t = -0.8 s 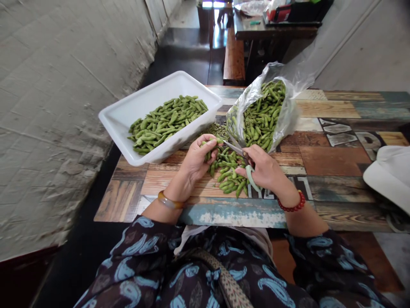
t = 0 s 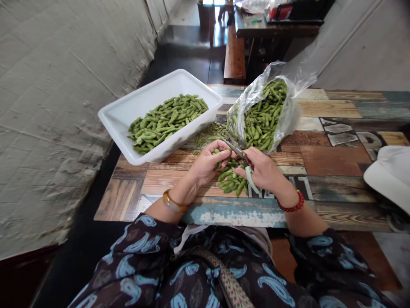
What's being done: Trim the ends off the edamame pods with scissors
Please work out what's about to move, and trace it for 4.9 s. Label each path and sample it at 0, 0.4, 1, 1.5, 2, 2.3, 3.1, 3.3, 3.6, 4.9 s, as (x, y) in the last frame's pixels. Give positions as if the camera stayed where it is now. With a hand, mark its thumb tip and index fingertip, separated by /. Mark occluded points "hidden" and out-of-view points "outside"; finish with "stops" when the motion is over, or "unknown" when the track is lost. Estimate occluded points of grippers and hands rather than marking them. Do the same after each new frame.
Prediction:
scissors with pale green handles: (244, 159) (243, 158) (251, 155) (252, 153) (252, 151) (252, 150) (247, 158) (243, 158) stops
handful of green edamame pods: (218, 157) (215, 154) (167, 114) hidden hidden hidden hidden hidden hidden hidden
left hand: (235, 152)/(227, 152) (229, 149)/(224, 146) (178, 94)/(174, 104) (229, 156)/(231, 154) (228, 159)/(229, 160) (227, 145)/(225, 147) (233, 151)/(230, 157) stops
right hand: (234, 170)/(240, 164) (234, 169)/(240, 164) (240, 161)/(243, 155) (242, 159)/(244, 152) (242, 157)/(244, 149) (243, 157)/(244, 150) (237, 170)/(240, 159) (236, 173)/(239, 161) (237, 171)/(243, 168) (237, 168)/(239, 161)

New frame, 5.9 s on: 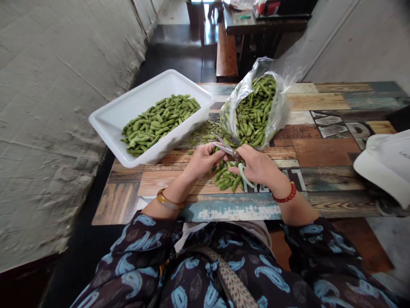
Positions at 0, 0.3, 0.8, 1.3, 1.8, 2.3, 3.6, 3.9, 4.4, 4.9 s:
scissors with pale green handles: (236, 156) (235, 156) (239, 152) (256, 141) (245, 149) (239, 155) (235, 154) stops
handful of green edamame pods: (217, 151) (217, 150) (225, 159) (227, 152) (223, 158) (212, 152) (205, 148) (209, 151) (209, 151) (213, 148)
left hand: (230, 151)/(225, 159) (229, 151)/(222, 158) (233, 167)/(238, 166) (230, 157)/(229, 156) (234, 161)/(233, 160) (227, 152)/(223, 157) (218, 143)/(213, 144) (224, 146)/(224, 150) (225, 147)/(225, 151) (224, 149)/(225, 143)
right hand: (231, 168)/(236, 161) (232, 166)/(237, 163) (229, 156)/(230, 151) (238, 149)/(245, 153) (230, 158)/(239, 159) (231, 170)/(235, 160) (229, 166)/(232, 156) (229, 165)/(233, 156) (230, 165)/(235, 161) (232, 161)/(233, 154)

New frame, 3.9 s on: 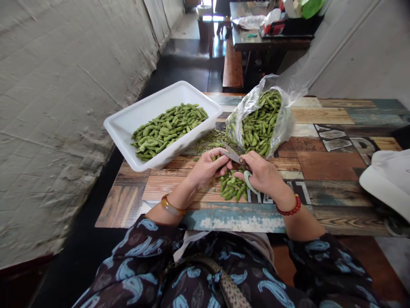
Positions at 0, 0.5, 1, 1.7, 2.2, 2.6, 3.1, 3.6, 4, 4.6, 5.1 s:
scissors with pale green handles: (242, 163) (242, 162) (243, 161) (245, 160) (236, 166) (244, 159) (263, 149) (261, 149) (258, 172) (226, 175) (229, 180)
handful of green edamame pods: (217, 159) (217, 159) (220, 156) (212, 154) (228, 165) (216, 150) hidden hidden hidden hidden hidden
left hand: (232, 156)/(230, 159) (232, 156)/(232, 160) (231, 158)/(232, 152) (211, 142)/(222, 138) (227, 149)/(237, 147) (214, 138)/(219, 147) (222, 151)/(224, 150) (238, 165)/(236, 164) (214, 183)/(212, 176) (206, 179)/(206, 178) (216, 184)/(213, 185)
right hand: (235, 173)/(238, 165) (235, 173)/(240, 170) (237, 170)/(239, 163) (237, 167)/(239, 162) (230, 171)/(230, 170) (235, 164)/(237, 164) (251, 154)/(252, 151) (251, 153)/(253, 152) (242, 184)/(241, 167) (225, 189)/(218, 171) (230, 191)/(222, 177)

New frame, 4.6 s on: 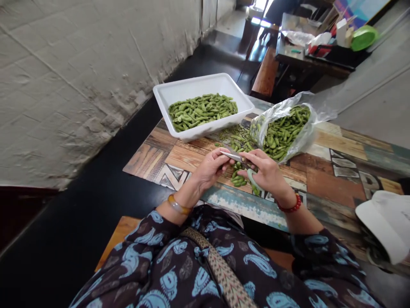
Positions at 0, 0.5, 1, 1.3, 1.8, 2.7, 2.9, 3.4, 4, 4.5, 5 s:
scissors with pale green handles: (243, 162) (244, 167) (270, 159) (274, 155) (273, 157) (274, 146) (264, 154) (260, 156) stops
handful of green edamame pods: hidden hidden hidden hidden (243, 159) (244, 133) (240, 135) (242, 141) (237, 138) (243, 140) (241, 140)
left hand: (232, 156)/(228, 157) (236, 164)/(231, 165) (237, 169)/(241, 167) (256, 176)/(256, 177) (253, 154)/(245, 153) (255, 134)/(254, 133) (255, 136)/(250, 139) (257, 145)/(254, 148) (250, 142)/(243, 144) (254, 139)/(251, 142) (255, 144)/(250, 145)
right hand: (239, 173)/(238, 156) (242, 176)/(239, 163) (262, 162)/(264, 154) (265, 157)/(266, 152) (263, 161)/(263, 154) (261, 151)/(263, 142) (253, 159)/(256, 147) (250, 164)/(254, 151) (253, 159)/(255, 153) stops

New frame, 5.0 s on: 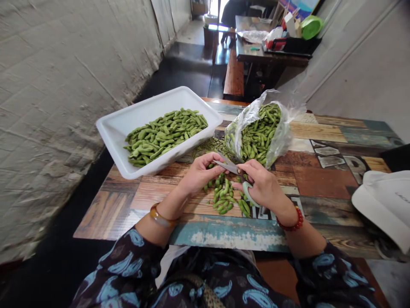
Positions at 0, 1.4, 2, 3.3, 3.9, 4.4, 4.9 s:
left hand: (228, 167)/(225, 167) (224, 187)/(222, 182) (226, 169)/(219, 169) (227, 174)/(216, 173) (217, 158)/(212, 158) (223, 160)/(217, 163) (223, 160)/(218, 163)
right hand: (234, 183)/(235, 169) (238, 175)/(239, 167) (237, 179)/(238, 168) (233, 186)/(236, 181) (238, 182)/(237, 171) stops

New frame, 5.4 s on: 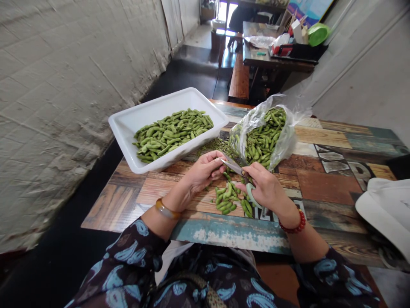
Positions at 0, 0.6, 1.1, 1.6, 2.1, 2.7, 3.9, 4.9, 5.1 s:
scissors with pale green handles: (244, 175) (250, 170) (252, 170) (252, 167) (253, 168) (258, 165) (265, 162) (278, 157) (275, 159)
handful of green edamame pods: (218, 165) (202, 146) hidden hidden hidden hidden hidden hidden hidden
left hand: (229, 159)/(224, 162) (207, 138)/(202, 143) (214, 154)/(212, 155) (224, 173)/(221, 173) (218, 152)/(217, 157) (230, 158)/(233, 158) (232, 175)/(233, 175) (244, 173)/(241, 173) (234, 168)/(231, 173)
right hand: (242, 182)/(240, 175) (241, 177)/(244, 172) (244, 178)/(246, 170) (243, 178)/(247, 170) (247, 175)/(249, 169) (248, 173)/(252, 167) (254, 170)/(257, 164) (264, 164)/(268, 157) (262, 165)/(265, 158)

